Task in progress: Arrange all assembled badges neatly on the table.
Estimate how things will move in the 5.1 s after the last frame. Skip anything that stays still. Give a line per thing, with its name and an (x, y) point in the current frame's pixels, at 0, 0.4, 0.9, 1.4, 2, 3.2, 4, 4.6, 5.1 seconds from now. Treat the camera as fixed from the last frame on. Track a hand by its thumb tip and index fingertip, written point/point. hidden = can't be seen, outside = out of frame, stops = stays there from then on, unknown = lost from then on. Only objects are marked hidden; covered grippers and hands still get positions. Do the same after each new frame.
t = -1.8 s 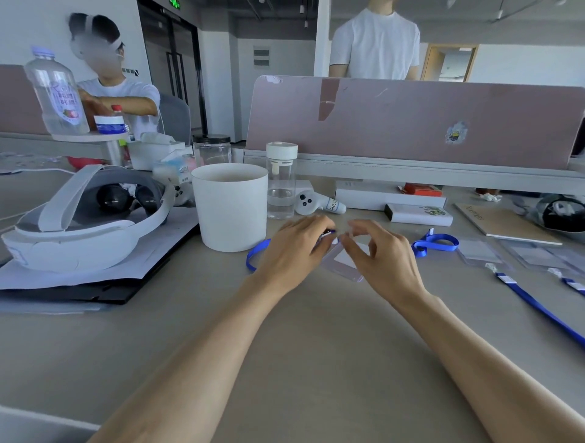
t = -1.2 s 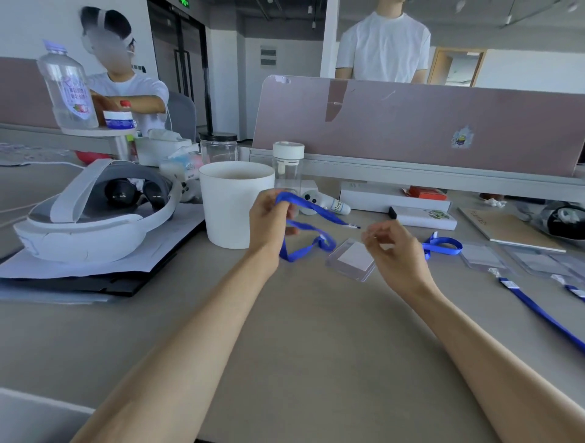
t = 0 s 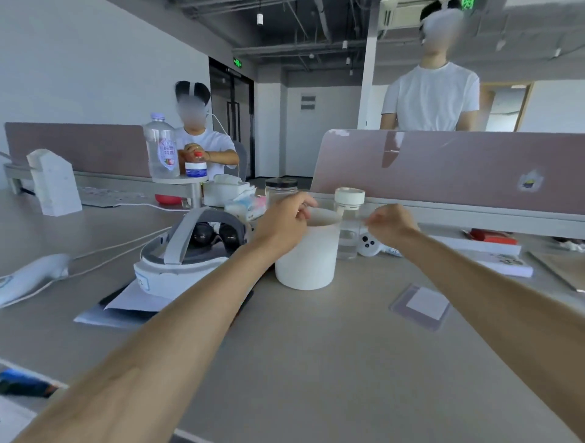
clear plastic badge holder: (422, 306) (429, 303) (384, 293) (388, 305) (390, 311) (405, 311) (395, 311) (385, 346) (382, 343)
blue lanyard: (529, 299) (529, 299) (452, 294) (448, 295) (534, 337) (541, 342) (464, 312) (461, 303) (461, 307)
left hand: (294, 213)/(314, 204) (405, 312)/(421, 309) (376, 297)/(400, 295) (401, 315)/(386, 306) (414, 324)/(387, 296) (415, 310)/(418, 286) (417, 307)/(409, 274) (419, 301)/(411, 300) (409, 301)/(409, 299)
right hand: (376, 223)/(372, 232) (474, 312)/(475, 306) (455, 303)/(442, 288) (444, 315)/(413, 298) (451, 314)/(456, 313) (426, 300)/(426, 298) (423, 309)/(424, 302) (428, 303)/(463, 309) (422, 301)/(458, 304)

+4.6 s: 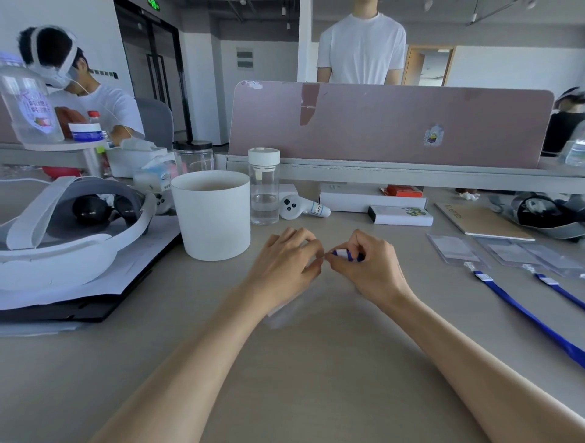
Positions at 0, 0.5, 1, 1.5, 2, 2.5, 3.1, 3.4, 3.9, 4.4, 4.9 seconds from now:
clear plastic badge holder: (291, 306) (288, 304) (330, 276) (365, 252) (398, 243) (415, 246) (406, 252) stops
blue lanyard: (350, 256) (348, 260) (361, 278) (426, 283) (451, 285) (453, 288) (455, 309) (551, 365) (573, 422) (550, 413) (513, 394)
left hand: (320, 258)/(318, 258) (314, 259)/(315, 257) (329, 281)/(325, 239) (346, 260)/(361, 256) (403, 251)/(411, 249) (403, 254)/(411, 243) (421, 276)/(421, 265) (426, 282)/(423, 264) (472, 336)/(477, 321) (446, 320)/(445, 299) (433, 306)/(445, 300)
right hand: (330, 259)/(359, 261) (325, 257)/(354, 256) (338, 242)/(351, 236) (425, 266)/(416, 275) (464, 293)/(445, 278) (469, 302)/(443, 290) (504, 348)/(478, 346) outside/(565, 409) outside (548, 387)/(535, 384) (484, 334)/(482, 335)

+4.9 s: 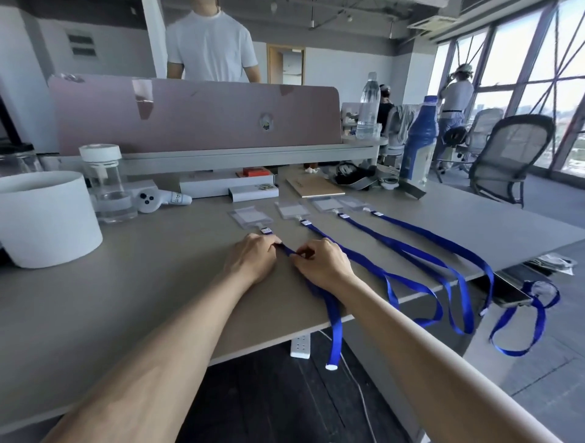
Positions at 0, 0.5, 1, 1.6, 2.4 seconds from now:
blue lanyard: (317, 289) (322, 284) (334, 281) (326, 306) (311, 292)
left hand: (265, 248)/(279, 244) (267, 245)/(279, 240) (270, 248)/(279, 240) (268, 268)/(279, 256) (270, 274)/(287, 254)
right hand: (292, 255)/(295, 258) (318, 279)/(311, 274) (340, 312)/(369, 314) (339, 313)/(361, 312) (342, 300)/(337, 295)

